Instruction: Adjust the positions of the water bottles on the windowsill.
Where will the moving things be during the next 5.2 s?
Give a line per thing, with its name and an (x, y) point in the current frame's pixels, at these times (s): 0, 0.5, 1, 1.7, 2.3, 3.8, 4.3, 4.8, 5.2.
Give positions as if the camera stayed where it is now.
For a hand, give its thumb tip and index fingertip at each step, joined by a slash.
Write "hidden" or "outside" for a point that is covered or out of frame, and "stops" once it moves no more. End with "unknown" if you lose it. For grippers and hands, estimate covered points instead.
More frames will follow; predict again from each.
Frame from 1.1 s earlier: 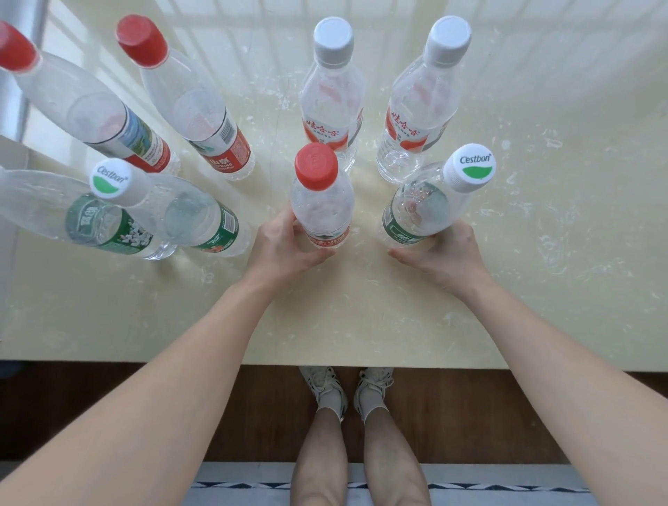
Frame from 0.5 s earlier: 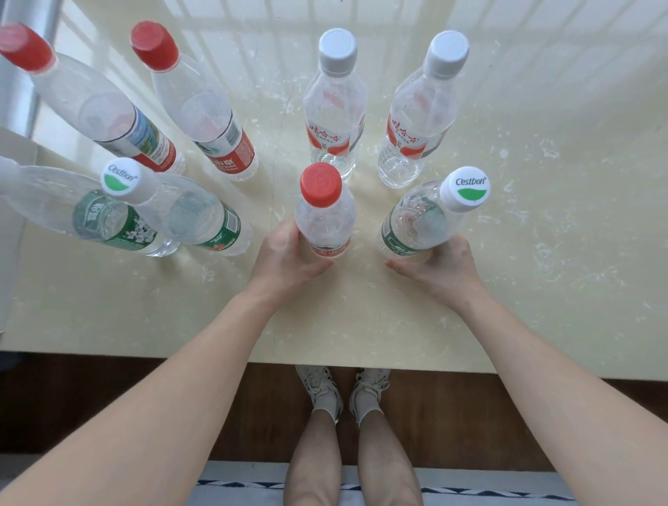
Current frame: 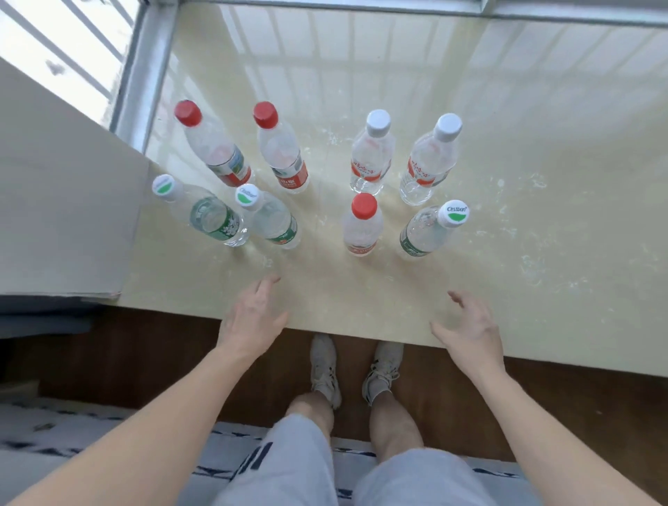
Cestbon bottle with green-and-white cap: (204, 212) (204, 212) (208, 211) (208, 209) (211, 212) (214, 217) (188, 209) stops
Cestbon bottle with green-and-white cap: (269, 218) (269, 218) (276, 212) (282, 220) (283, 220) (288, 225) (276, 230) stops
left hand: (286, 314)/(277, 281) (195, 275)/(178, 245) (233, 243)/(216, 214) (230, 245)/(219, 218) (229, 249)/(224, 223) (225, 252)/(221, 226) (156, 214)/(159, 183) (192, 174)/(179, 128) (203, 149)/(195, 107)
right hand: (433, 327)/(449, 298) (270, 288)/(300, 259) (253, 245)/(293, 213) (268, 255)/(290, 225) (263, 252)/(288, 225) (265, 257)/(289, 224) (298, 246)/(301, 201) (271, 181)/(302, 133) (248, 159)/(284, 121)

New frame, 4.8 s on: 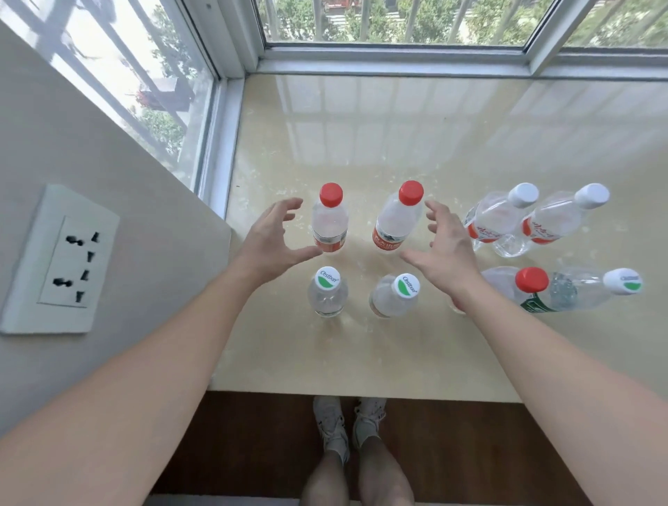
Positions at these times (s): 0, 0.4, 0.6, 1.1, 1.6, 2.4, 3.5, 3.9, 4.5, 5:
left hand: (322, 251)/(302, 204) (335, 226)/(325, 185) (335, 220)/(330, 179) (341, 231)/(334, 193) (340, 235)/(333, 194) (296, 245)/(289, 187) (497, 226)/(494, 175) (485, 236)/(486, 185) (512, 235)/(507, 193) (504, 238)/(504, 194)
right hand: (399, 252)/(426, 202) (378, 232)/(406, 192) (381, 225)/(402, 193) (379, 230)/(399, 199) (380, 235)/(394, 205) (424, 237)/(431, 165) (640, 232)/(634, 192) (552, 236)/(559, 199) (553, 238)/(549, 202) (552, 243)/(544, 204)

